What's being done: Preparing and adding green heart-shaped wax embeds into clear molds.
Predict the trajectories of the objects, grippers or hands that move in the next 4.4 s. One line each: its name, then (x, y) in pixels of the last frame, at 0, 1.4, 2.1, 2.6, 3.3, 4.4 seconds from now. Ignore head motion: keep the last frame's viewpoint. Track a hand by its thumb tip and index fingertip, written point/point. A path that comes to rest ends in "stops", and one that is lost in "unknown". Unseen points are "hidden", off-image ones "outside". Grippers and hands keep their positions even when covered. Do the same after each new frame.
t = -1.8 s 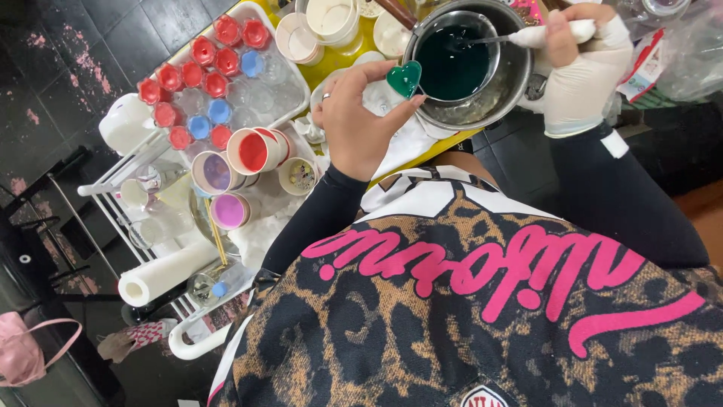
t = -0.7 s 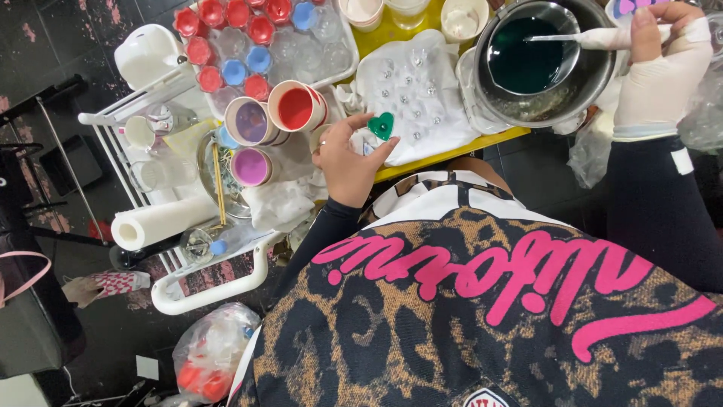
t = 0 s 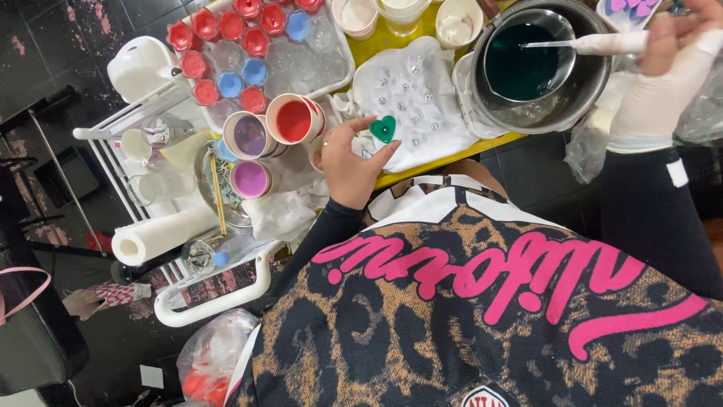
green-filled heart mold: (383, 129) (391, 135) (397, 131) (398, 129) (390, 134) (388, 132)
metal spoon with white wrapped handle: (585, 44) (565, 48) (567, 38) (563, 40) (551, 32) (535, 33)
left hand: (395, 143)/(373, 122) (406, 151)/(378, 131) (413, 148)/(386, 127) (412, 144)/(385, 125) (406, 149)/(380, 130) (406, 147)/(377, 128)
right hand: (662, 34)/outside (431, 144)/(447, 119) (611, 50)/(648, 2) (585, 37)/(606, 22) (592, 26)/(614, 8) (598, 10)/outside

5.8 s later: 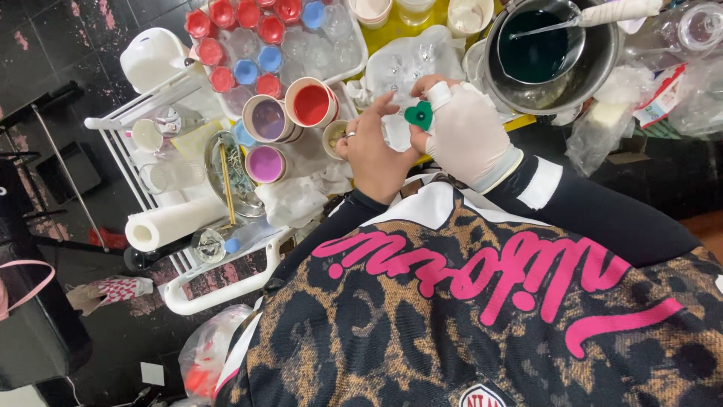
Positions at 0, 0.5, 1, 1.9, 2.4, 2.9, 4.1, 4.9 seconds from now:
green-filled heart mold: (419, 115) (423, 116) (432, 116) (429, 127) (406, 123) (398, 130) stops
left hand: (423, 140)/(392, 98) (423, 145)/(404, 112) (417, 146)/(417, 132) (373, 143)/(365, 142) (361, 165)/(352, 165) stops
right hand: (414, 131)/(418, 92) (416, 133)/(425, 96) (426, 133)/(433, 101) (425, 140)/(428, 114) (409, 135)/(409, 114) (402, 139)/(400, 119) (409, 147)/(410, 121) (409, 142)/(410, 117)

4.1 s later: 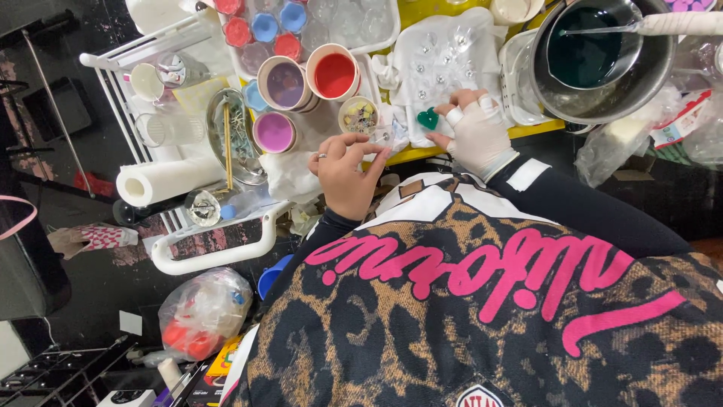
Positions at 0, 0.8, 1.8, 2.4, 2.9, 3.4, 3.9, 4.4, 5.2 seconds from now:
left hand: (387, 153)/(379, 152) (385, 153)/(377, 151) (386, 152)/(378, 151) (385, 152)/(377, 149) (388, 152)/(378, 149) (399, 154)/(393, 154) (428, 156)/(421, 139) (431, 153)/(412, 137) (429, 156)/(407, 130)
right hand: (433, 140)/(439, 113) (434, 134)/(439, 109) (433, 138)/(440, 113) (434, 139)/(438, 116) (434, 140)/(435, 127) (434, 142)/(433, 118) (429, 162)/(438, 124) (431, 154)/(440, 123) (441, 159)/(450, 134)

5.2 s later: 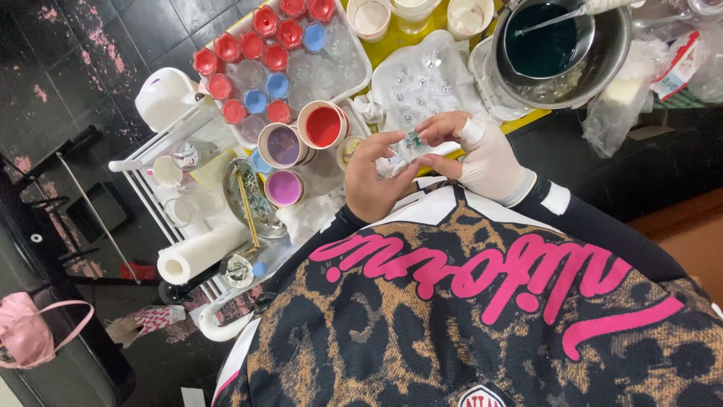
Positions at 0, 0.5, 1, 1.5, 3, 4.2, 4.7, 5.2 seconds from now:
metal spoon with white wrapped handle: (590, 8) (590, 8) (590, 8) outside outside outside outside outside
clear heart mold: (410, 145) (431, 144) (437, 119) (457, 91) (444, 85) (523, 29) (541, 28) (538, 25)
left hand: (417, 163)/(389, 146) (434, 167)/(418, 136) (454, 131)/(437, 100) (461, 111)/(445, 83) (450, 104)/(430, 72) (520, 55)/(514, 18) (543, 50)/(534, 14) (539, 49)/(527, 11)
right hand: (427, 163)/(428, 139) (435, 171)/(434, 132) (542, 74)/(554, 36) outside outside outside outside outside

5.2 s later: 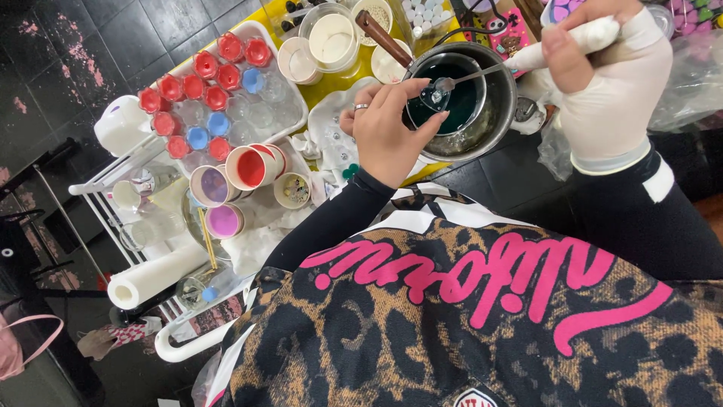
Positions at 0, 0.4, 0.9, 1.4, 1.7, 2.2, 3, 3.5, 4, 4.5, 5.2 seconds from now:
metal spoon with white wrapped handle: (520, 60) (556, 51) (500, 71) (503, 70) (520, 57) (538, 53) (541, 70) (514, 76) (507, 74) (541, 57) (515, 83)
clear heart mold: (436, 96) (435, 96) (426, 97) (420, 102) (417, 102) (433, 99) (435, 95) (431, 99) (427, 108) (427, 104) (433, 103)
left hand: (440, 117)/(423, 85) (439, 119)/(421, 88) (432, 119)/(415, 89) (422, 129)/(405, 87) (420, 131)/(405, 88) (434, 119)/(424, 86) (437, 117)/(424, 86) (433, 121)/(420, 89) (429, 132)/(414, 97) (426, 127)/(418, 95) (434, 125)/(423, 92)
right hand: (556, 46)/(567, 52) (602, 19)/(615, 26) (523, 48)/(533, 47) (539, 43)/(544, 49) (562, 28)/(569, 35) (584, 13)/(596, 32) (591, 67)/(606, 71) (541, 63)/(551, 60) (542, 48)/(545, 48) (591, 24)/(595, 36) (545, 66)/(561, 71)

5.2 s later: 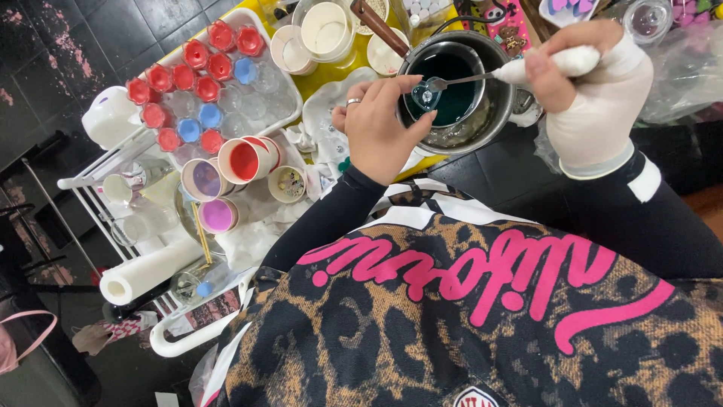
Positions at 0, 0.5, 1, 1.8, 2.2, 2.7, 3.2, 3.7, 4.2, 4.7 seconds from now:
metal spoon with white wrapped handle: (507, 72) (556, 49) (480, 65) (489, 57) stops
clear heart mold: (426, 95) (421, 94) (370, 126) (308, 142) (296, 144) (278, 158) (260, 184) (259, 186) (261, 183) (285, 179)
crumpled white tissue: (299, 139) (299, 139) (299, 139) (299, 139) (299, 139) (299, 139) (299, 139) (296, 122) (296, 123) (289, 154)
left hand: (428, 118)/(416, 84) (422, 120)/(413, 83) (375, 151)/(361, 112) (318, 162)/(291, 133) (307, 163)/(278, 135) (293, 176)/(261, 148) (273, 199)/(243, 177) (274, 202)/(245, 180) (276, 199)/(247, 178) (310, 192)/(284, 164)
right hand: (538, 56)/(555, 61) (616, 18)/(629, 23) (500, 66)/(511, 48) (534, 17)/(552, 2) (558, 13)/outside (575, 23)/(582, 15) (321, 138)/(314, 122) (317, 117)/(319, 107) (316, 115)/(323, 104) (333, 132)/(333, 109)

